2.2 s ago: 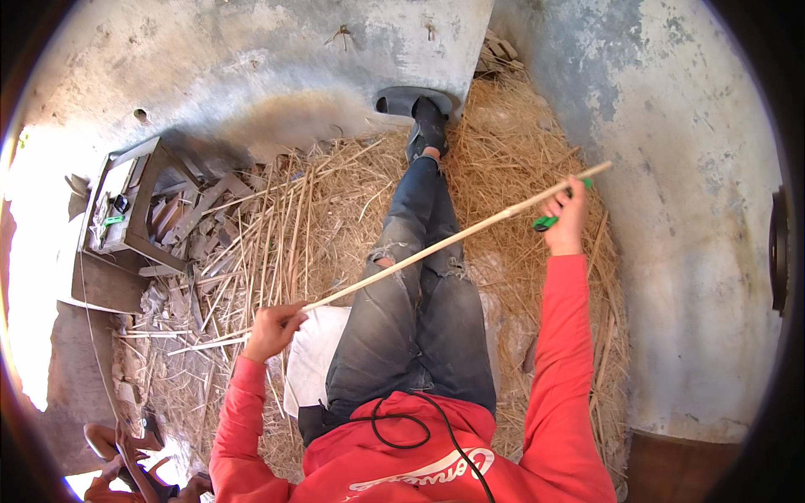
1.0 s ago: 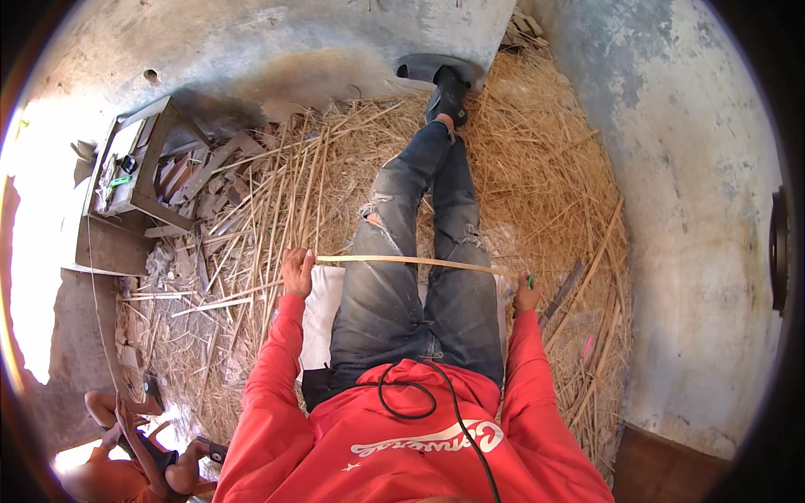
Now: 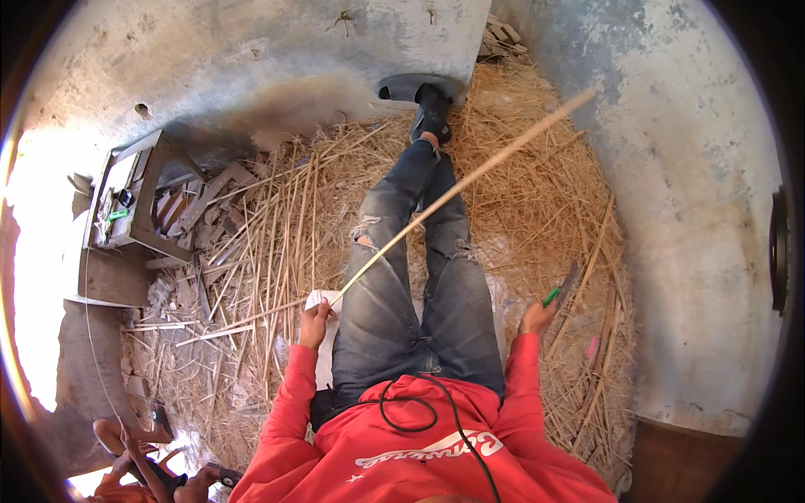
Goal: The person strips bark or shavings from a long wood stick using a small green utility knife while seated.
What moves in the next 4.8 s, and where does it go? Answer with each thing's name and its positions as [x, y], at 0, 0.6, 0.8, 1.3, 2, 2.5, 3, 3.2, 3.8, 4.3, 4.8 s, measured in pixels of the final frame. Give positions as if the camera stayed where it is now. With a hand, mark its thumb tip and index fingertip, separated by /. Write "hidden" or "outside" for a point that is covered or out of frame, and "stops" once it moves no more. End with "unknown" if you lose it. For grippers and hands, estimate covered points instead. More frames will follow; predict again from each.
long thin wood stick: [434, 207] [420, 193] [405, 152] [371, 168] [351, 193] [375, 276] [407, 272] [432, 269] [418, 273] [430, 299] [419, 303]
small green utility knife: [551, 298] [536, 296] [534, 296] [486, 283] [465, 305] [564, 225] [451, 258] [471, 213] [429, 286] [487, 207] [473, 204]
left hand: [323, 299]/[331, 316] [330, 294]/[337, 302] [338, 279]/[350, 286] [420, 281]/[431, 280] [363, 239]/[329, 203] [382, 285]/[382, 269] [409, 277]/[418, 271] [421, 289]/[441, 269] [424, 297]/[426, 273] [428, 331]/[427, 311] [416, 334]/[413, 311]
right hand: [541, 298]/[547, 292] [525, 299]/[521, 293] [524, 298]/[521, 293] [460, 286]/[457, 280] [443, 302]/[448, 301] [527, 222]/[544, 215] [427, 259]/[430, 262] [442, 217]/[442, 233] [420, 291]/[435, 290] [474, 212]/[483, 224] [463, 210]/[474, 219]

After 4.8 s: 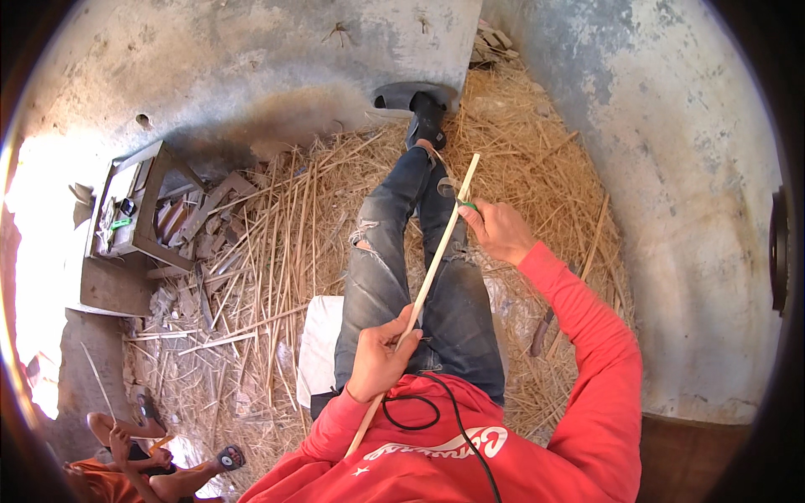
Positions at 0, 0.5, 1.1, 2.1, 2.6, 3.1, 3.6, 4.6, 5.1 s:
long thin wood stick: [419, 303] [414, 301] [397, 289] [405, 282] [422, 300] [399, 284] [394, 290] [385, 283] [388, 285]
small green utility knife: [468, 206] [445, 245] [408, 302] [523, 178] [501, 162] [443, 191] [430, 223] [403, 290] [405, 295]
left hand: [417, 333]/[413, 311] [404, 335]/[399, 307] [393, 319]/[398, 289] [391, 333]/[403, 297] [400, 354]/[406, 315] [384, 339]/[396, 298] [380, 348]/[394, 310] [377, 332]/[383, 292] [378, 339]/[386, 298]
right hand: [459, 212]/[469, 221] [471, 185]/[486, 202] [400, 312]/[416, 299] [520, 183]/[516, 206] [493, 171]/[497, 192] [427, 215]/[449, 216] [469, 145]/[480, 157] [393, 295]/[415, 291] [398, 295]/[417, 283]

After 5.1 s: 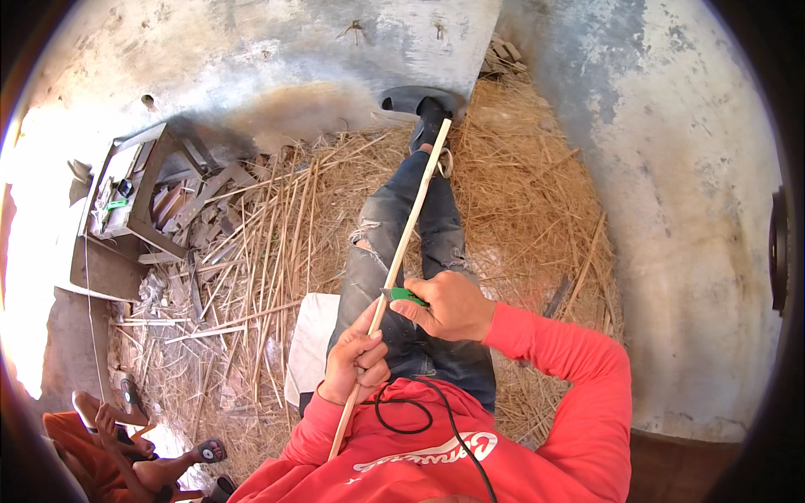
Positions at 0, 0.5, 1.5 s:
long thin wood stick: [389, 285] [392, 302] [390, 286]
small green utility knife: [405, 297] [449, 205] [401, 297]
left hand: [376, 339]/[385, 298] [378, 343]/[389, 305] [381, 314]/[387, 285]
right hand: [399, 296]/[416, 285] [425, 219]/[443, 227] [395, 297]/[418, 293]

